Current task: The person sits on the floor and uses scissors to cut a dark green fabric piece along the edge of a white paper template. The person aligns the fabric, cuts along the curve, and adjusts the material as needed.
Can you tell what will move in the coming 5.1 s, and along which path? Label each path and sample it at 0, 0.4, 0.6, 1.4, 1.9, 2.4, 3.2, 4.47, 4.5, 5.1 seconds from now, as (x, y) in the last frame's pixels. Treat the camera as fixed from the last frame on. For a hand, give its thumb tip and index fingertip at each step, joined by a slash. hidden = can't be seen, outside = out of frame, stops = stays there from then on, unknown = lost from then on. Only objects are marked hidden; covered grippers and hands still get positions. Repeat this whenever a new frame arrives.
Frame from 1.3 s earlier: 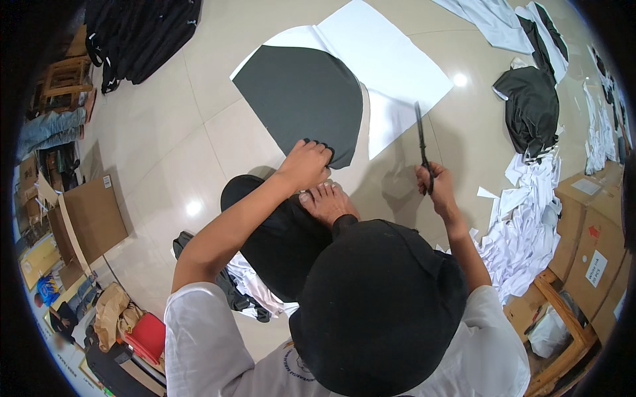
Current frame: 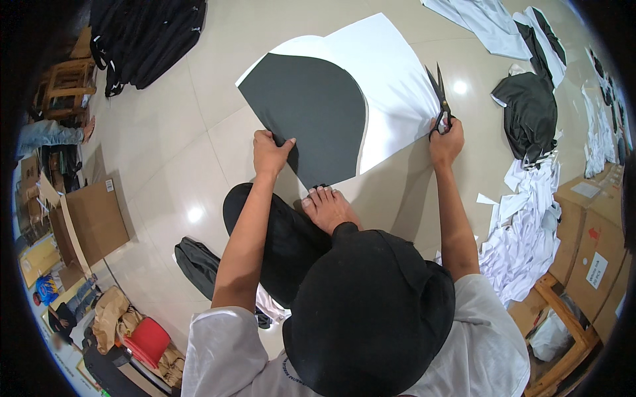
black scissors: (443, 105) (430, 112) (426, 116) (428, 118) (411, 128) (384, 136) (380, 121) (382, 118) (382, 118) (378, 105)
left hand: (292, 141)/(265, 133) (325, 132)/(317, 105) (329, 121)/(321, 95) (348, 98)/(343, 74) (321, 101)/(301, 81) (302, 98)/(277, 85) (296, 96)/(270, 85) (297, 96)/(271, 86) unknown
right hand: (434, 121)/(446, 120) (420, 127)/(438, 125) (419, 130)/(438, 128) (419, 131)/(437, 128) (399, 146)/(408, 153) (382, 152)/(392, 166) (375, 134)/(386, 147) (380, 137)/(390, 145) (380, 137)/(390, 145) (378, 121)/(389, 132)

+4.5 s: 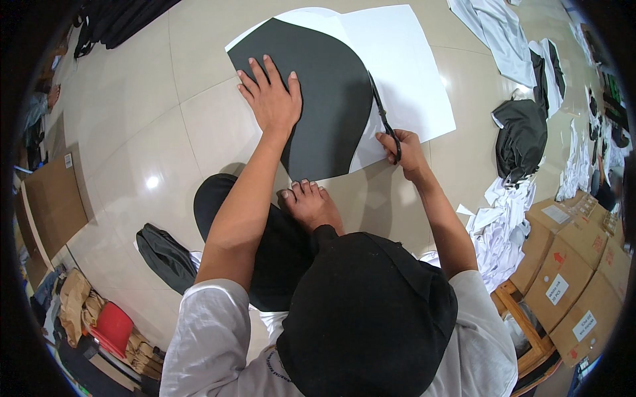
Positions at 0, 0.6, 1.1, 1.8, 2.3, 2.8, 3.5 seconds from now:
black scissors: (383, 115) (383, 102) (383, 101) (381, 89) (383, 89) (386, 89) (388, 87)
right hand: (377, 135)/(385, 145) (379, 120)/(388, 133) (380, 121)/(388, 131) (381, 108)/(391, 119) (381, 110)/(391, 118) (386, 109)/(396, 117) (389, 108)/(401, 114)

